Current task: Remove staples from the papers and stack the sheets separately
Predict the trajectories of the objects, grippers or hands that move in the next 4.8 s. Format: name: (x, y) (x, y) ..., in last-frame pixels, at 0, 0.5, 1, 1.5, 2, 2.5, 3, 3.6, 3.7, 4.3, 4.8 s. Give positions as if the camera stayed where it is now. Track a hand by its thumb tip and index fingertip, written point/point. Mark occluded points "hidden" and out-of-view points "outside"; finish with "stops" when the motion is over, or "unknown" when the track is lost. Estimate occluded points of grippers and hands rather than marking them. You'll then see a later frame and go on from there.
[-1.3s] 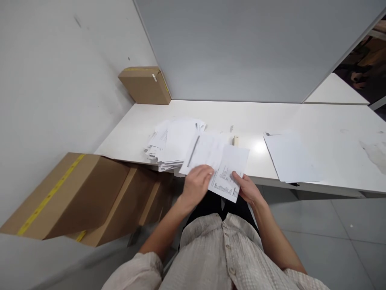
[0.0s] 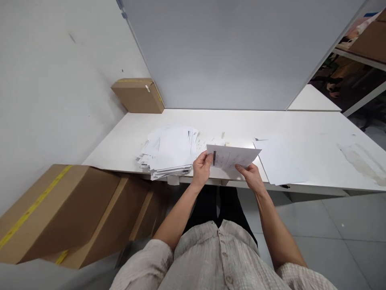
printed form sheets with dark stripe: (231, 157) (228, 154) (231, 171) (239, 181) (241, 174) (256, 169) (270, 161) stops
white sheets with striped form on top: (174, 147) (174, 147) (174, 147) (174, 147) (174, 147) (174, 147) (174, 147) (174, 147) (174, 146) (210, 173) (218, 177)
left hand: (212, 155)/(215, 151) (211, 153)/(214, 152) (215, 160)/(214, 168) (219, 161)/(222, 154) (217, 161)/(228, 153) (218, 161)/(225, 150) (216, 171)/(222, 163) (182, 164)/(184, 161) (180, 162)/(182, 161) (196, 178)/(198, 175) (181, 162)/(182, 157)
right hand: (237, 165)/(235, 159) (235, 163)/(233, 159) (241, 176)/(239, 174) (247, 189)/(246, 189) (248, 184)/(247, 185) (264, 178)/(263, 176) (291, 157)/(302, 155) (223, 181)/(221, 178) (222, 181)/(220, 179) (218, 176)/(214, 176) (226, 182)/(222, 180)

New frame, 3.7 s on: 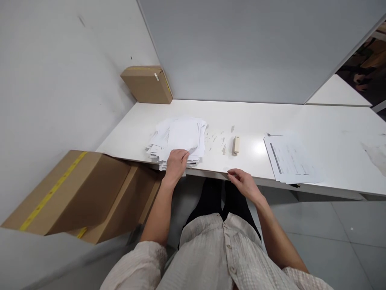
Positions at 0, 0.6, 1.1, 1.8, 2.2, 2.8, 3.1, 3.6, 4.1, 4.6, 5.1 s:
white sheets with striped form on top: (183, 137) (219, 167) (227, 172) (223, 171) (224, 166) (238, 155) (236, 161) (240, 157) (239, 158) (253, 141) (249, 147)
left hand: (188, 154)/(190, 153) (205, 171)/(206, 168) (189, 154)/(190, 149) (195, 158)/(197, 156) (229, 188)/(234, 186) (228, 160)/(214, 136) (229, 163)/(226, 148) (229, 156)/(228, 151) (228, 156)/(227, 159) (230, 146)/(230, 136) (231, 147)/(233, 147)
right hand: (230, 176)/(227, 174) (226, 171)/(222, 170) (235, 177)/(230, 175) (231, 173)/(227, 170) (238, 168)/(230, 169) (263, 160)/(260, 165) (254, 161)/(255, 164) (255, 156)/(258, 157) (255, 153)/(256, 157) (257, 150)/(254, 146) (252, 154)/(249, 153)

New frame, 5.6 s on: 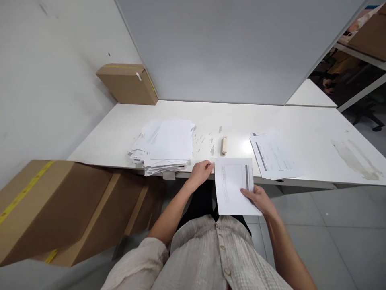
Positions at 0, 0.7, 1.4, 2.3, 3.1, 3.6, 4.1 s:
white sheets with striped form on top: (235, 186) (238, 176) (281, 154) (276, 158) stops
white sheets with fine print: (169, 140) (169, 140) (169, 140) (172, 138) (215, 175) (212, 176) (213, 171)
left hand: (214, 164)/(214, 169) (217, 155)/(225, 148) (220, 162)/(225, 153) (174, 153)/(176, 153) (170, 153)/(167, 150) (167, 158)/(173, 158) (215, 193)/(217, 195)
right hand: (242, 189)/(240, 189) (244, 181)/(242, 183) (287, 158)/(290, 160) (214, 170)/(211, 168) (223, 173)/(220, 173) stops

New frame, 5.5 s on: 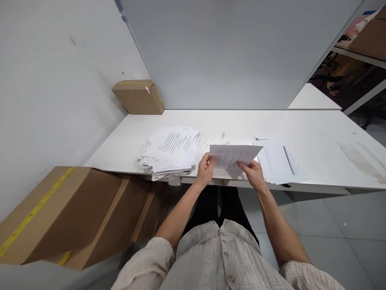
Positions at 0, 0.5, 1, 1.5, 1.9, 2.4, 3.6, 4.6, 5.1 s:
white sheets with fine print: (233, 155) (237, 156) (233, 166) (232, 167) (241, 173) (247, 183) (246, 175) (282, 161) (275, 162)
left hand: (215, 157)/(217, 154) (217, 156)/(220, 154) (219, 161)/(220, 158) (214, 162)/(215, 164) (216, 166)/(221, 163) (219, 160)/(222, 154) (219, 162)/(228, 154) (219, 164)/(228, 155) (177, 160)/(169, 152)
right hand: (239, 163)/(237, 157) (246, 160)/(246, 153) (246, 167)/(243, 164) (250, 168)/(249, 165) (252, 185)/(249, 177) (250, 200)/(248, 198) (245, 192)/(247, 185) (278, 172)/(282, 168) (250, 183)/(247, 182)

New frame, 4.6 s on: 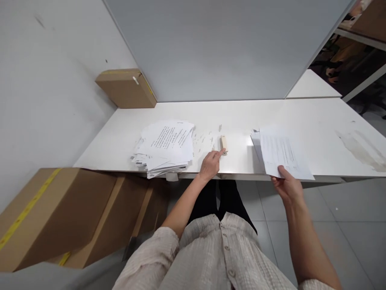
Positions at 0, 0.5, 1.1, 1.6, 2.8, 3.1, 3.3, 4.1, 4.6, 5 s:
white sheets with bold text: (169, 139) (169, 139) (207, 163) (218, 174) (221, 177) (223, 176) (223, 175) (220, 155) (220, 154) (231, 144)
left hand: (216, 159)/(225, 149) (172, 156)/(163, 148) (211, 190)/(211, 184) (160, 164)/(162, 160) (183, 173)/(190, 169) (210, 196)/(215, 197) (217, 194)/(217, 178) (210, 156)/(212, 156) (211, 156)/(214, 155) (209, 145)/(207, 134)
right hand: (277, 166)/(281, 161) (248, 178)/(245, 177) (214, 168)/(210, 165) (226, 175)/(223, 172) (227, 176)/(221, 174) (231, 174)/(222, 173) (230, 178)/(226, 176) (236, 153)/(236, 158) (235, 150)/(235, 154) (243, 145)/(239, 141)

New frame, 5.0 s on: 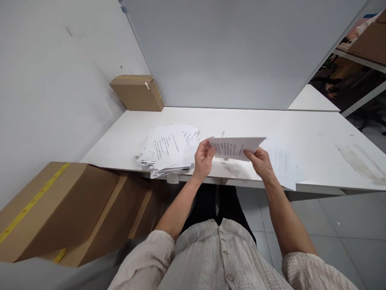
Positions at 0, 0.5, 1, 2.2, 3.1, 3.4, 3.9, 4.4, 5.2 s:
white sheets with bold text: (234, 148) (234, 152) (235, 152) (242, 180) (273, 170) (273, 167) stops
white sheet with lines of text: (168, 147) (168, 147) (168, 147) (168, 147) (168, 147) (168, 147) (169, 146) (175, 154) (184, 165)
left hand: (214, 148)/(212, 138) (216, 150)/(220, 151) (218, 151)/(221, 153) (218, 160)/(227, 152) (220, 162)/(227, 152) (199, 164)/(202, 157) (177, 161)/(180, 158) (188, 173)/(192, 169) (158, 167)/(176, 169)
right hand: (246, 150)/(242, 146) (242, 157)/(239, 150) (243, 158)/(240, 154) (250, 179)/(248, 178) (283, 172)/(283, 170) (296, 165)/(314, 161) (229, 174)/(229, 169) (216, 158)/(203, 167) (207, 169)/(200, 165)

